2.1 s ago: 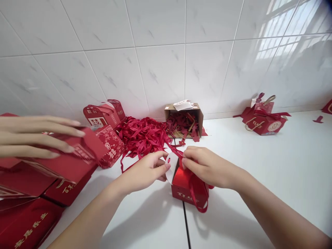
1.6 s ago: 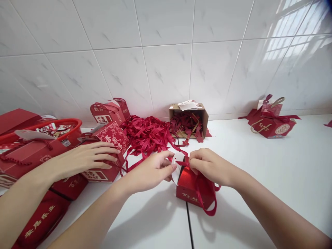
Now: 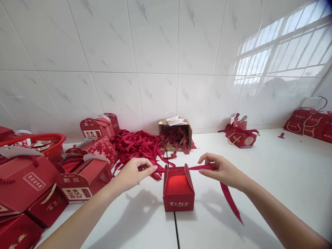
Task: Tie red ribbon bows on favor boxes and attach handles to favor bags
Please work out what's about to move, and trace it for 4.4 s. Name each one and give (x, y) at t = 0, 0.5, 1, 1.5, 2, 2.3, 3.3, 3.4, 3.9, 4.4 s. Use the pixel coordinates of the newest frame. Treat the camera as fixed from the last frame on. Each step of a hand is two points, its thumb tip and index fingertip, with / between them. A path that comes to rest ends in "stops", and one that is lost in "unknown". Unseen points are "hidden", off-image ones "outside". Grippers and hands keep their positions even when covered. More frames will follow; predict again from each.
small red favor box with gold lettering: (178, 192) (178, 192) (178, 192) (178, 192) (178, 192) (182, 194) (181, 200) (179, 202) (174, 205) (173, 209)
red satin ribbon: (207, 167) (202, 172) (204, 194) (200, 167) (201, 154) (198, 149) (196, 145) (194, 145) (181, 135) (165, 151)
left hand: (159, 166)/(153, 174) (152, 173)/(151, 181) (149, 196)/(152, 190) (148, 162)/(152, 161) (161, 133)/(163, 135) (166, 127)/(170, 129) (164, 118)/(169, 124) (166, 117)/(171, 126) (182, 144)/(180, 148) (164, 137)/(178, 149)
right hand: (200, 170)/(200, 168) (199, 169)/(209, 181) (204, 181)/(209, 185) (209, 165)/(204, 164) (208, 135)/(205, 141) (204, 126)/(197, 126) (202, 119)/(198, 122) (195, 119)/(193, 123) (182, 127)/(176, 136) (186, 146)/(172, 147)

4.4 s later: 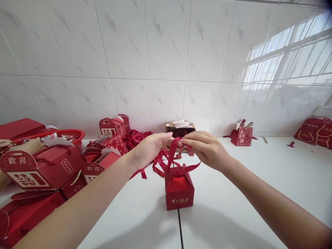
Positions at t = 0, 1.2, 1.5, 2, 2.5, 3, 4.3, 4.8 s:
small red favor box with gold lettering: (179, 190) (178, 188) (179, 188) (181, 201) (182, 198) (183, 201) (225, 165) (238, 144)
red satin ribbon: (174, 147) (177, 176) (179, 177) (177, 175) (180, 175) (179, 180) (227, 155) (240, 136)
red double-happiness favor box with cord handle: (100, 168) (100, 168) (100, 168) (100, 168) (100, 168) (100, 168) (100, 168) (107, 170)
left hand: (174, 134)/(185, 146) (171, 175)/(164, 178) (165, 174)/(162, 180) (176, 174)/(180, 177) (171, 179)/(186, 179) (176, 182)/(180, 186) (135, 164)/(133, 160) (111, 168)/(108, 169)
right hand: (191, 144)/(179, 144) (183, 175)/(185, 166) (195, 180)/(204, 187) (181, 176)/(183, 183) (184, 183)/(184, 185) (189, 186)/(189, 189) (227, 164)/(233, 154) (159, 178)/(157, 167)

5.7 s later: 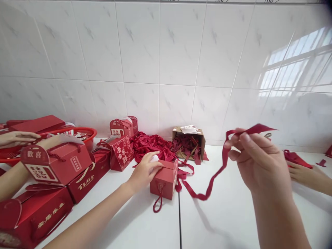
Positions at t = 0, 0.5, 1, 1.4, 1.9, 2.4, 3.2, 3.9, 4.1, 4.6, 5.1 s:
red double-happiness favor box with cord handle: (164, 178) (174, 178) (174, 181) (170, 181) (168, 181) (168, 182) (170, 183) (168, 181) (167, 180) (165, 179) (167, 177)
red satin ribbon: (217, 174) (196, 205) (199, 206) (197, 206) (196, 204) (195, 204) (195, 202) (194, 202) (194, 204) stops
left hand: (159, 166)/(163, 167) (174, 175)/(175, 155) (172, 185)/(180, 175) (170, 187)/(177, 175) (170, 188)/(177, 177) (172, 191)/(179, 179) (173, 189)/(178, 176) (174, 189)/(178, 177) (174, 190)/(178, 176) (174, 192)/(179, 178) (173, 191)/(178, 173)
right hand: (237, 136)/(235, 138) (186, 165)/(187, 165) (179, 174)/(185, 180) (179, 176)/(189, 181) (179, 174)/(188, 180) (178, 177)/(179, 173) (185, 177)/(190, 173) (180, 175)/(185, 171) (179, 174)/(179, 168) (178, 174)/(177, 169) (177, 170)/(174, 169)

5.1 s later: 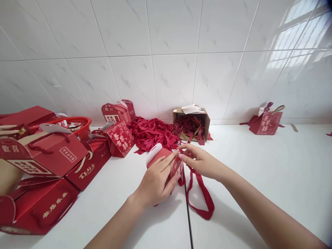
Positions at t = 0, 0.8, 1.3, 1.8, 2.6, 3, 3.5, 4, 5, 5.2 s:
red double-happiness favor box with cord handle: (166, 165) (164, 164) (167, 171) (172, 175) (182, 182) (182, 183) (182, 184) (183, 180) (184, 183) (184, 183)
red satin ribbon: (200, 187) (200, 187) (189, 170) (189, 173) (177, 158) (174, 162) (172, 162) (166, 163) (186, 170) (185, 170)
left hand: (176, 174)/(180, 156) (174, 176)/(173, 150) (158, 156)/(144, 141) (164, 165)/(170, 163) (169, 172)/(165, 153) (165, 163)/(169, 160) (167, 163)/(169, 165) (148, 170)/(145, 173) (174, 162)/(169, 169) (171, 161)/(163, 173)
right hand: (179, 154)/(176, 152) (174, 157)/(175, 161) (190, 144)/(193, 155) (178, 149)/(181, 160) (172, 164)/(178, 172) (173, 165)/(183, 170) (170, 163)/(176, 171) (198, 154)/(198, 157) (195, 156)/(204, 168) (198, 160)/(205, 167)

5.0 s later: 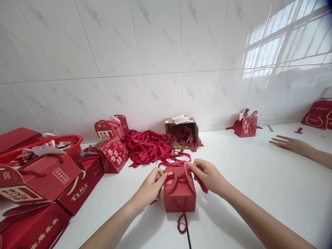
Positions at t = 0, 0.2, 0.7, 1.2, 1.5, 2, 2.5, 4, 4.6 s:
red satin ribbon: (181, 176) (180, 177) (178, 179) (179, 176) (185, 177) (182, 178) (182, 181) (200, 139) (194, 127)
left hand: (169, 170)/(165, 178) (167, 170)/(160, 182) (164, 176)/(153, 186) (164, 177)/(161, 186) (165, 174)/(154, 187) (166, 179)/(157, 190) (162, 179)/(152, 194) (148, 126)/(152, 126) (164, 118)/(172, 130)
right hand: (187, 163)/(196, 173) (189, 166)/(197, 172) (189, 174)/(204, 181) (192, 177)/(197, 179) (197, 176)/(207, 183) (199, 174)/(207, 183) (201, 182)/(207, 189) (203, 127)/(199, 124) (189, 119)/(186, 121)

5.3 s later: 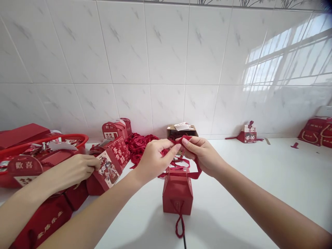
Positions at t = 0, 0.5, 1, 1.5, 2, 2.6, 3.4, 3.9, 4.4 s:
red double-happiness favor box with cord handle: (177, 193) (176, 193) (176, 193) (177, 192) (177, 192) (178, 191) (180, 202) (181, 203) (178, 199)
red satin ribbon: (188, 149) (172, 158) (178, 166) (176, 177) (178, 177) (178, 180) (177, 182) (177, 183) (177, 187)
left hand: (181, 147)/(177, 158) (173, 145)/(174, 157) (137, 171)/(141, 167) (144, 186)/(143, 186) (172, 180)/(164, 178) (161, 179)/(157, 181) (172, 186)/(181, 187) (174, 186)/(178, 191) (162, 182)/(161, 188)
right hand: (184, 139)/(177, 145) (187, 152)/(179, 157) (221, 164)/(216, 167) (218, 175)/(215, 173) (188, 177)/(191, 179) (201, 184)/(208, 189) (178, 189)/(182, 194) (184, 192)/(184, 193) (193, 185)/(197, 187)

